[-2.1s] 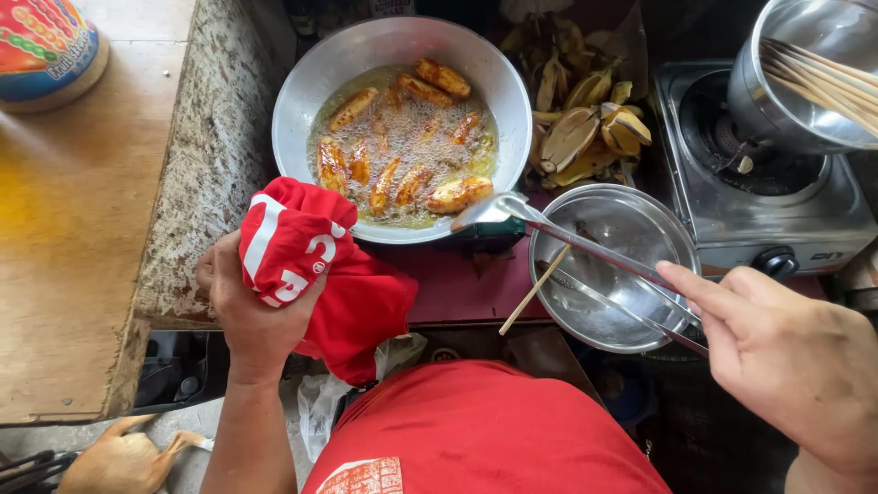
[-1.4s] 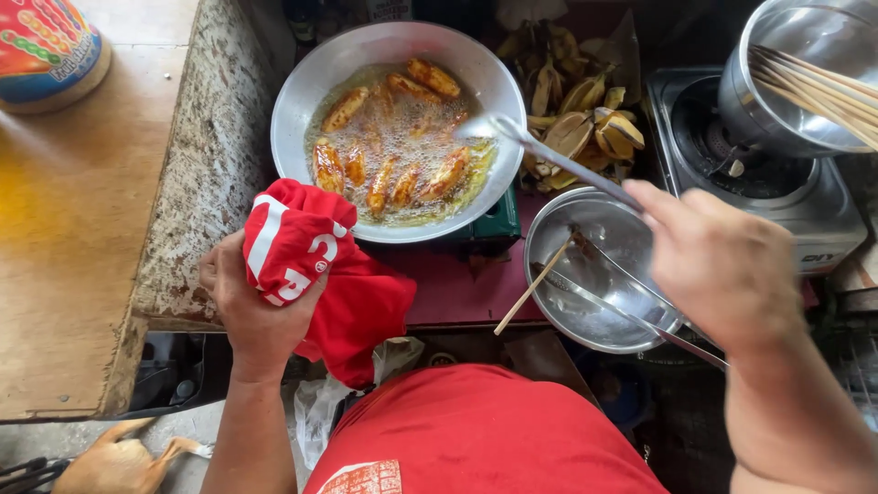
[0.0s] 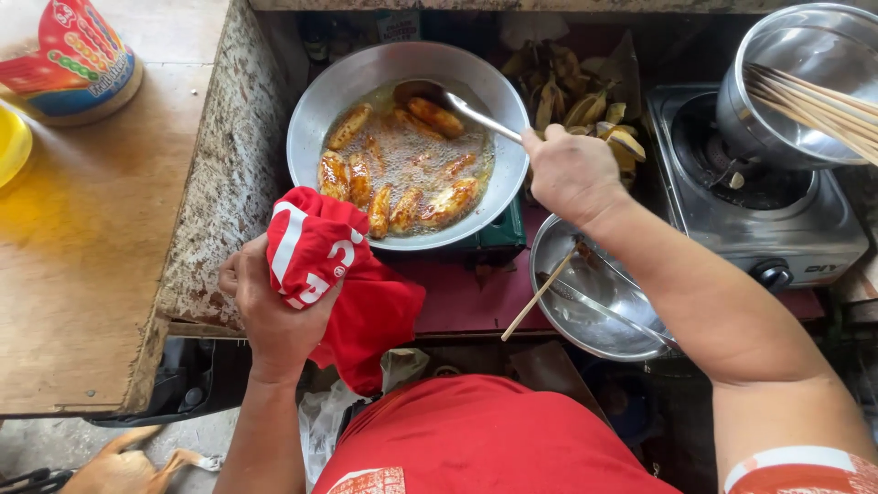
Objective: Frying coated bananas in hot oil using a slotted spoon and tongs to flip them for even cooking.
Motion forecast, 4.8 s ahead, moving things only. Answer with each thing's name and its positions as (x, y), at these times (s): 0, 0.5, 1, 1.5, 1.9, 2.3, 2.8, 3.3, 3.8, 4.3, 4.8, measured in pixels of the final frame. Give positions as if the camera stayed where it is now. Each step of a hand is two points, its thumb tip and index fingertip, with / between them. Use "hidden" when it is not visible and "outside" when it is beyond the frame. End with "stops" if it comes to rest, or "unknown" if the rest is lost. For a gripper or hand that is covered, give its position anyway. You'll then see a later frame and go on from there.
long metal spoon: (491, 125) (527, 148) (535, 159) (511, 151) (434, 183) (481, 197) (525, 134) (504, 130) (486, 155) (463, 168) (457, 190)
fried banana: (418, 126) (405, 112) (393, 101) stops
fried banana: (332, 174) (332, 174) (332, 174) (332, 174) (358, 175) (389, 176) (396, 139) (392, 146) (364, 155) (342, 162) hidden
fried banana: (359, 178) (359, 178) (359, 178) (359, 178) (380, 172) (409, 162) (396, 169) (396, 169) (396, 169) hidden hidden
right hand: (546, 154)/(533, 145) (591, 178)/(582, 166) (639, 189)/(594, 167) (596, 173)/(553, 152) (498, 198)/(450, 181) (517, 188)/(505, 199) (587, 116)/(556, 125) (578, 140)/(542, 126) (559, 158)/(524, 150) (535, 179)/(499, 165) (526, 205)/(481, 188)

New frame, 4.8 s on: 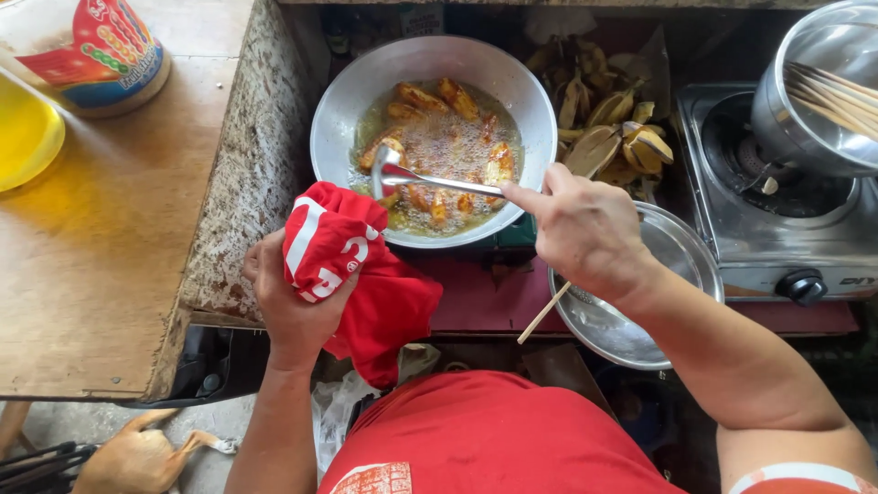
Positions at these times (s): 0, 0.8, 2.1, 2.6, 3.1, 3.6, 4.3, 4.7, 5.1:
long metal spoon: (477, 188) (510, 167) (549, 190) (554, 85) (488, 99) (497, 110) (588, 229) (560, 195) (562, 144)
fried banana: (458, 99) (458, 99) (458, 99) (458, 99) (408, 115) (406, 136) hidden hidden hidden
fried banana: (423, 99) (423, 99) (423, 99) (423, 99) (376, 114) (371, 159) (364, 150) (364, 150) hidden
right hand: (548, 205)/(502, 187) (596, 192)/(549, 171) (633, 202)/(605, 193) (606, 102)/(602, 121) (540, 84)/(526, 86) (572, 110)/(548, 104) (688, 257)/(654, 238) (638, 226)/(599, 207) (661, 187)/(625, 162)

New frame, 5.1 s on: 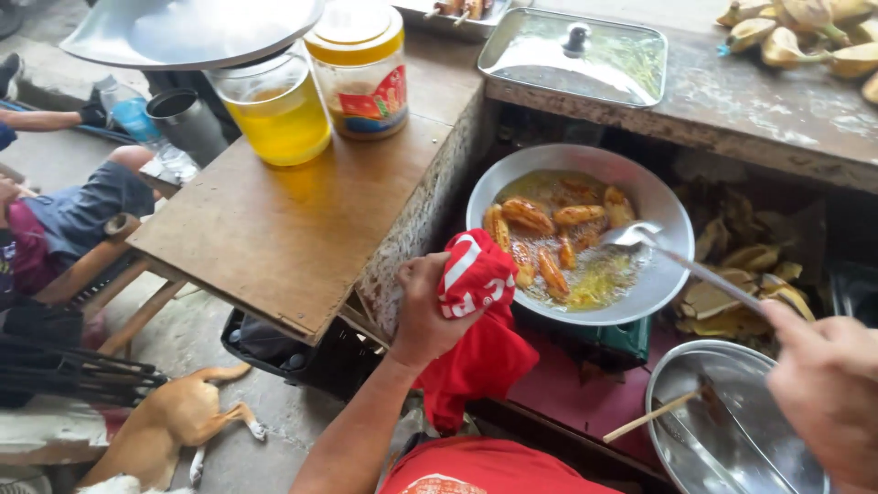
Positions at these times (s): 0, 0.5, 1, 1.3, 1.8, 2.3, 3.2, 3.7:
long metal spoon: (700, 272) (596, 247) (603, 291) (623, 311) (633, 257) (725, 253) (647, 279) (661, 290)
red cloth with white lettering: (476, 322) (480, 320) (480, 320) (486, 318) (489, 316) (498, 316) (495, 327) (491, 326)
left hand: (489, 301)/(461, 266) (486, 300)/(454, 259) (485, 301)/(451, 256) (495, 308)/(458, 254) (505, 319)/(475, 250) (501, 322)/(488, 253) (490, 317)/(484, 264) (483, 317)/(477, 267)
right hand: (801, 346)/(764, 309) (659, 298)/(620, 252) (638, 308)/(629, 298) (660, 335)/(659, 336) (664, 275)/(651, 268) (800, 305)/(785, 279) (700, 332)/(687, 305) (740, 342)/(714, 317)

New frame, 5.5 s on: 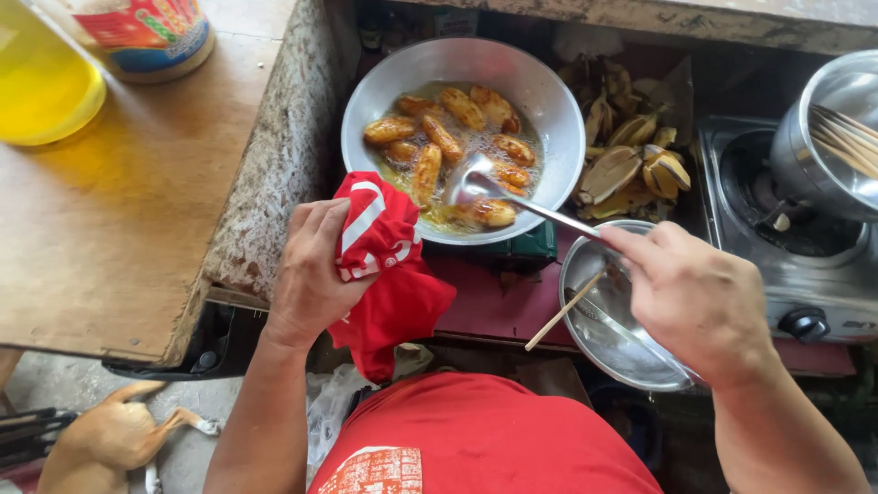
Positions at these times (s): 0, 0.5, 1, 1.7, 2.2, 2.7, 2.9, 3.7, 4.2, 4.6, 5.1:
long metal spoon: (549, 214) (557, 185) (564, 162) (489, 163) (524, 187) (499, 160) (533, 132) (608, 176) (559, 160) (576, 158) (555, 119)
red cloth with white lettering: (386, 272) (380, 277) (376, 287) (388, 269) (392, 264) stops
left hand: (365, 258)/(356, 203) (407, 245)/(378, 184) (403, 256)/(381, 190) (382, 265)/(371, 201) (378, 262)/(371, 198) (378, 262)/(371, 202) (380, 259)/(371, 199) (379, 255)/(372, 194) (371, 266)/(364, 194) (374, 258)/(366, 191) (385, 259)/(367, 198)

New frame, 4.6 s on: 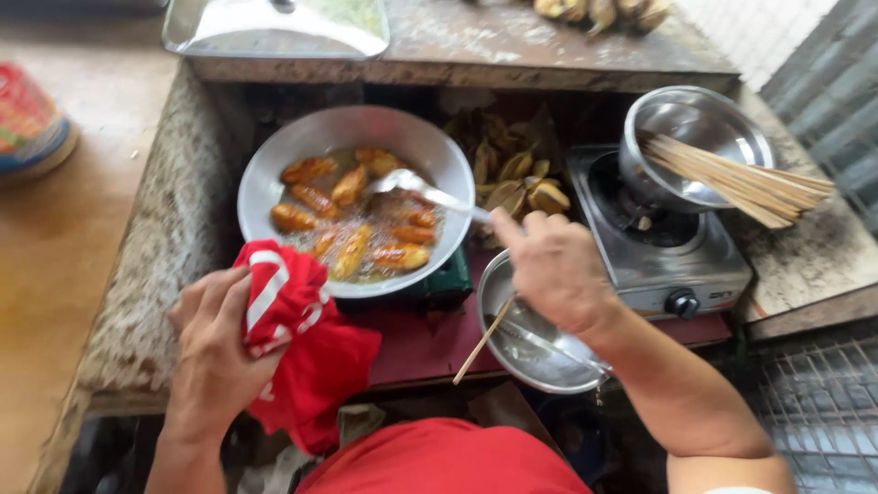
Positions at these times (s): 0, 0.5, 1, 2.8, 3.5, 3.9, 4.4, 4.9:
long metal spoon: (460, 206) (440, 173) (485, 209) (429, 234) (419, 272) (367, 256) (296, 181) (258, 136)
red cloth with white lettering: (302, 343) (308, 336) (309, 340) outside (147, 459) stops
metal tongs: (556, 346) (556, 346) (556, 346) (556, 346) (556, 346) (556, 346) (556, 346) (579, 341)
left hand: (282, 335)/(260, 269) (294, 333)/(262, 276) (293, 334)/(262, 277) outside (230, 347)/(157, 297) (387, 332)/(413, 313) (260, 121)/(269, 126) (179, 65)/(188, 88)
right hand: (522, 237)/(497, 212) (491, 210)/(474, 191) (559, 247)/(529, 227) (484, 299)/(458, 267) (448, 314)/(443, 305) (398, 282)/(378, 275) (563, 341)/(582, 321) (568, 370)/(605, 338)

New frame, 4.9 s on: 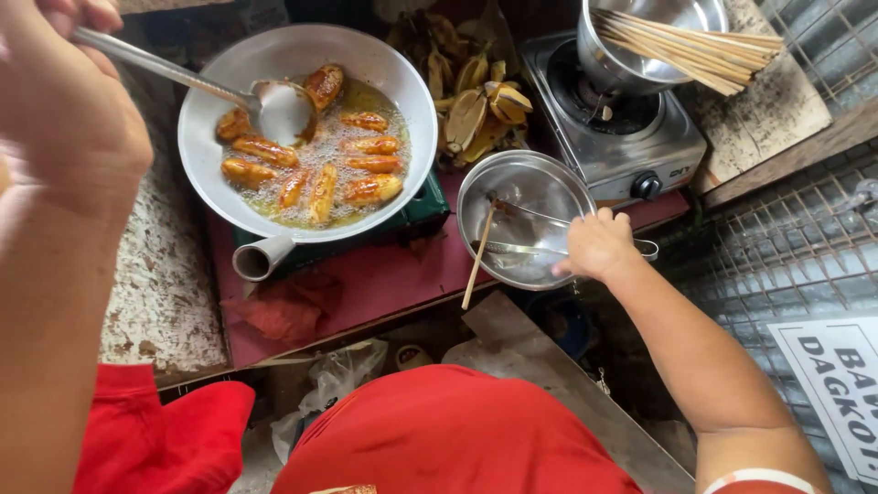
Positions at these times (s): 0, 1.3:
long metal spoon: (171, 71) (146, 82)
metal tongs: (562, 236) (305, 115)
left hand: outside/(60, 18) outside/(70, 58)
right hand: (550, 268)/(581, 232) (426, 114)/(420, 117)

